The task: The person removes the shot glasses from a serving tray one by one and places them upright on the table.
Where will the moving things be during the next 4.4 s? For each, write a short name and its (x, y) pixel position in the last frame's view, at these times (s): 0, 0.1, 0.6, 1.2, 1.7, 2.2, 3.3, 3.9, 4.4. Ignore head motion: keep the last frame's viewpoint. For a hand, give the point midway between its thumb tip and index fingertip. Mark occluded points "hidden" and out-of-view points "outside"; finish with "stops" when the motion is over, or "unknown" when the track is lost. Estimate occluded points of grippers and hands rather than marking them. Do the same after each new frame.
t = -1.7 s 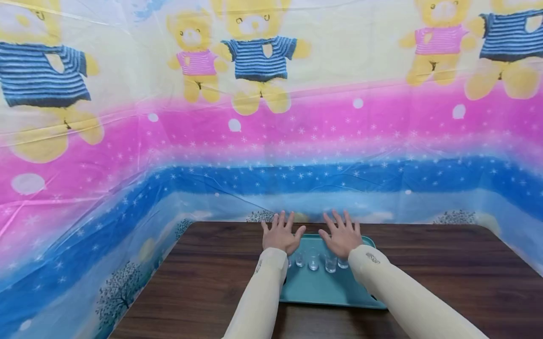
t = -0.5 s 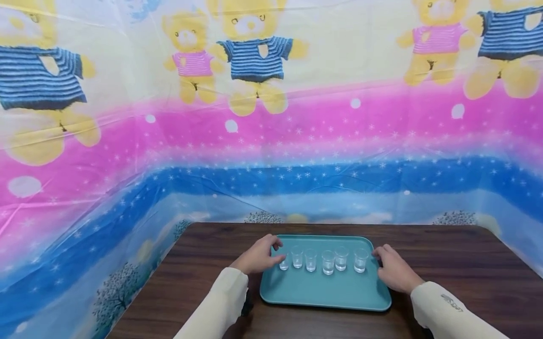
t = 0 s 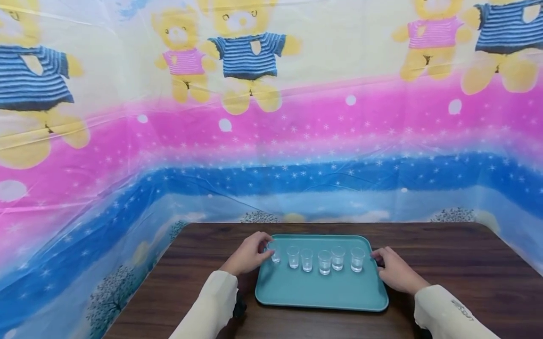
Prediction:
clear shot glass: (274, 252) (270, 249) (254, 246) (258, 242) stops
clear shot glass: (294, 258) (294, 258) (294, 258) (294, 258) (294, 258) (294, 258) (260, 245) (255, 251) (256, 249)
left hand: (269, 242) (264, 239) (250, 239) (253, 234) (255, 229) (282, 245) (257, 238) (251, 244) (251, 239)

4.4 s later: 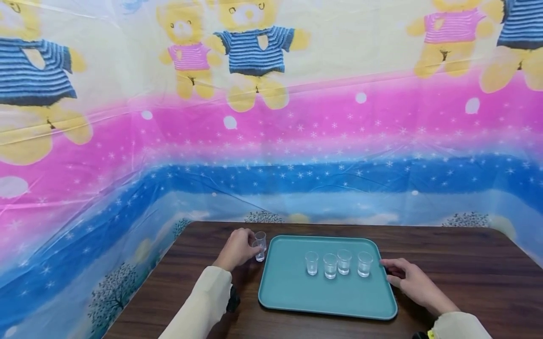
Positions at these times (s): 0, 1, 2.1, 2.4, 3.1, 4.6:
clear shot glass: (311, 264) (312, 264) (264, 251) (254, 256) (256, 260) (260, 261)
left hand: (255, 240) (305, 250) (264, 242) (252, 247) (253, 249) (324, 256)

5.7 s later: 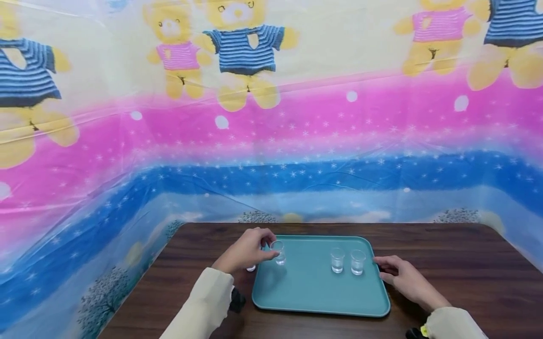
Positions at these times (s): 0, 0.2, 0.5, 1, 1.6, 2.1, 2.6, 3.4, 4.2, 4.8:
clear shot glass: (278, 252) (262, 254) (241, 259) (244, 272) (247, 267) stops
clear shot glass: (338, 261) (338, 261) (338, 261) (338, 261) (338, 261) (338, 261) (338, 261) (338, 261) (320, 262) (270, 262)
left hand: (273, 245) (257, 246) (237, 251) (240, 262) (241, 257) (252, 248) (292, 247) (332, 251) (314, 251) (267, 252)

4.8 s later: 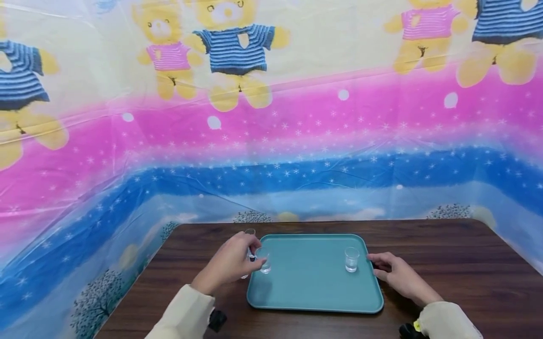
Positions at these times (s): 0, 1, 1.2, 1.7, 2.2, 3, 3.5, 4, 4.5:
clear shot glass: (264, 262) (235, 278) (235, 278) (237, 278) (237, 278) (237, 278) (237, 278) (237, 278) hidden
clear shot glass: (351, 260) (351, 260) (351, 260) (351, 260) (351, 260) (351, 260) (351, 260) (325, 254) (278, 261)
left hand: (260, 252) (232, 268) (232, 267) (245, 258) (273, 252) (333, 246) (347, 248) (323, 245) (280, 251)

